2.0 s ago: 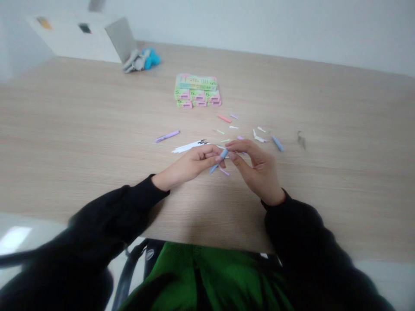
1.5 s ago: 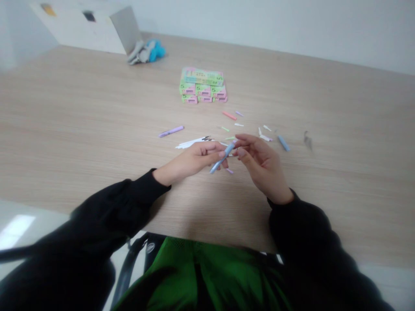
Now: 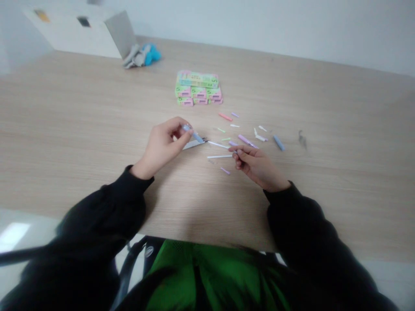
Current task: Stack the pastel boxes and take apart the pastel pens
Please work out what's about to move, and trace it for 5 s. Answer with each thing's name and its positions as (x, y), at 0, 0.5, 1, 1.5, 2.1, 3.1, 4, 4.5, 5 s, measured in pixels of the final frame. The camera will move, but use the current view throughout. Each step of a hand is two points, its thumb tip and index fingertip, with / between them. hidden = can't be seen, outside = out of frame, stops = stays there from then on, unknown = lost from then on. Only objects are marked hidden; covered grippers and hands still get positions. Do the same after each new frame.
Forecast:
blue pen barrel: (193, 134) (151, 119) (157, 123) stops
small lilac pen plunger: (225, 170) (225, 170) (225, 170) (225, 170) (225, 170) (225, 170) (220, 167) (215, 173) (215, 171)
small blue pen plunger: (233, 153) (236, 152) (233, 155) (229, 157) (236, 153) (258, 150) stops
left hand: (194, 131)/(191, 133) (153, 122)/(154, 119) (156, 133)/(157, 128) (210, 159)/(208, 158) (214, 163)/(212, 169) (204, 151)/(197, 163) (214, 166)/(209, 175) (215, 173)/(212, 180) (216, 172)/(204, 180)
right hand: (233, 151)/(230, 151) (235, 150)/(233, 156) (236, 158)/(227, 159) (227, 158)/(228, 158) (235, 155)/(234, 159) (256, 152)/(257, 153) (221, 165)/(219, 165) (213, 174)/(217, 176) (215, 172)/(211, 173)

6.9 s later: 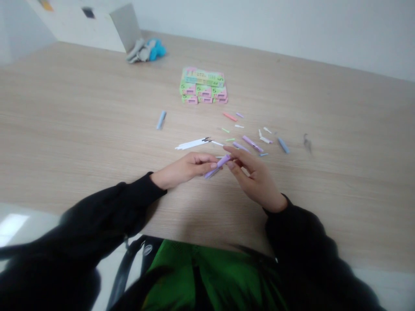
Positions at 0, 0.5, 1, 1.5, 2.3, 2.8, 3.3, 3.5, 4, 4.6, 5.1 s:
purple pen barrel: (217, 167) (216, 169) (207, 154) (207, 156) (205, 155) (164, 126) (175, 133) (182, 132) stops
pinkish lilac pen barrel: (252, 143) (252, 143) (252, 143) (252, 143) (252, 143) (252, 143) (252, 143) (252, 143) (252, 143) (266, 137) (239, 147)
small lilac pen plunger: hidden hidden hidden hidden hidden (238, 176) (238, 181) (248, 157) (275, 143) (282, 141) (252, 151)
left hand: (221, 166)/(225, 169) (221, 166)/(221, 174) (210, 157)/(209, 154) (209, 156)/(208, 157) (208, 154)/(206, 154) (168, 128)/(170, 127) (178, 136)/(177, 130) (182, 139)/(178, 127) (212, 135)/(213, 134) (257, 136)/(253, 138) (227, 145)/(222, 147)
right hand: (228, 163)/(218, 152) (224, 166)/(221, 162) (226, 165)/(222, 161) (222, 167)/(218, 165) (222, 166)/(220, 167) (244, 177)/(238, 181) (243, 179)/(238, 186) (253, 159)/(245, 160) (279, 144)/(271, 144) (287, 142)/(278, 142) (253, 152)/(247, 153)

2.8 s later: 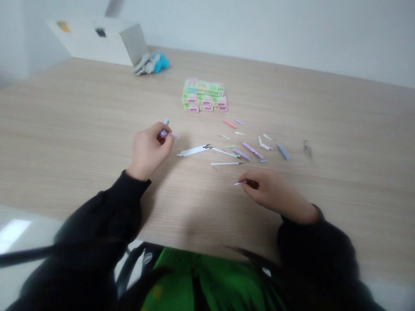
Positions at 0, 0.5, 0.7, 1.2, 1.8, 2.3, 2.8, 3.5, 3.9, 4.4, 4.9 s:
purple pen barrel: (166, 135) (176, 141) (183, 140) stops
pinkish lilac pen barrel: (253, 151) (253, 151) (253, 151) (253, 151) (265, 144) (237, 155) (234, 158) (243, 162) (237, 163) (239, 167) (213, 142)
small lilac pen plunger: (238, 183) (239, 188) (248, 164) (274, 150) (281, 148) (251, 158) (250, 161) (255, 155) hidden hidden hidden
left hand: (170, 136)/(172, 136) (180, 143)/(179, 138) (184, 146)/(180, 135) (212, 142)/(214, 141) (256, 143)/(253, 145) (227, 152)/(222, 155) (225, 156)/(222, 158) (235, 169)/(237, 169) (234, 168)/(239, 171) (237, 174)/(243, 176) (220, 150)/(218, 149)
right hand: (243, 184)/(238, 188) (243, 186)/(239, 192) (253, 165)/(245, 167) (278, 151)/(270, 151) (286, 150)/(277, 149) (253, 159)/(247, 160) (256, 161)/(250, 163) (254, 159)/(252, 152) (251, 162)/(245, 155) (242, 166)/(246, 156) (251, 155)/(246, 153)

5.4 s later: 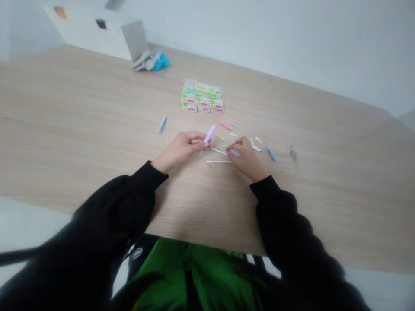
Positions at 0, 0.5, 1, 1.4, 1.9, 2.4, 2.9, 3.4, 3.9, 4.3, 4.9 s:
pinkish lilac pen barrel: (209, 136) (210, 136) (217, 146) (217, 147) (225, 158) (225, 160) (224, 157) (222, 156) (211, 155) hidden hidden
white pen refill: (220, 151) (224, 142) (231, 148) (239, 142) (253, 141) (245, 148) (251, 146) (242, 147) (223, 148) (210, 133) (216, 150)
left hand: (213, 147)/(212, 146) (214, 145)/(215, 144) (217, 155)/(219, 156) (221, 155)/(225, 156) (223, 166)/(226, 167) (223, 168)/(227, 168) (219, 163)/(220, 171) (219, 160)/(228, 164) (221, 149)/(211, 162) (210, 138)/(198, 151) (216, 153)/(203, 163)
right hand: (230, 152)/(227, 151) (231, 146)/(229, 148) (238, 141)/(239, 138) (241, 139)/(233, 143) (257, 133)/(247, 143) (249, 140)/(239, 151) (257, 139)/(244, 146) (244, 141)/(235, 147) (223, 151)/(220, 151) (215, 166)/(212, 166) (236, 149)/(238, 148)

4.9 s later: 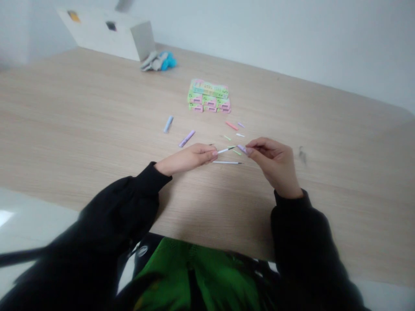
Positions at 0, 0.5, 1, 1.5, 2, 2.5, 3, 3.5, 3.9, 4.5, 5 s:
purple pen grip section: (243, 149) (243, 149) (243, 149) (243, 149) (243, 149) (250, 145) (251, 151) (232, 158) (235, 155) (239, 153) (237, 151)
left hand: (222, 154)/(210, 163) (224, 159)/(211, 167) (224, 159)/(211, 168) (223, 159)/(211, 168) (222, 156)/(210, 166) (221, 157)/(210, 167) (221, 159)/(210, 168) (223, 171)/(226, 174) (223, 172)/(224, 176) (225, 168)/(224, 176) (226, 168)/(224, 178)
right hand: (244, 150)/(246, 148) (240, 151)/(237, 152) (240, 150)/(238, 151) (241, 151)/(239, 153) (250, 149)/(249, 145) (252, 150)/(250, 148) (254, 151)/(251, 148) (234, 159)/(233, 156) (238, 154)/(237, 154) (240, 152)/(237, 152) (240, 150)/(236, 151)

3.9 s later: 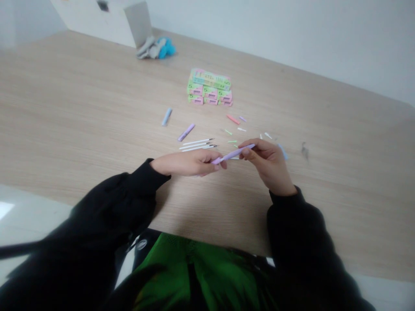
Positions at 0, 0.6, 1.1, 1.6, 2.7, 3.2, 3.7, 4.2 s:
pinkish lilac pen barrel: (217, 161) (220, 159) (222, 159) (221, 158) (227, 156) (225, 156) (223, 160) (226, 156)
left hand: (223, 168)/(224, 172) (226, 164)/(225, 172) (227, 164)/(225, 174) (227, 160)/(230, 166) (229, 160)/(225, 170) (229, 162)/(225, 170) (229, 164)/(233, 171) (234, 158)/(236, 165)

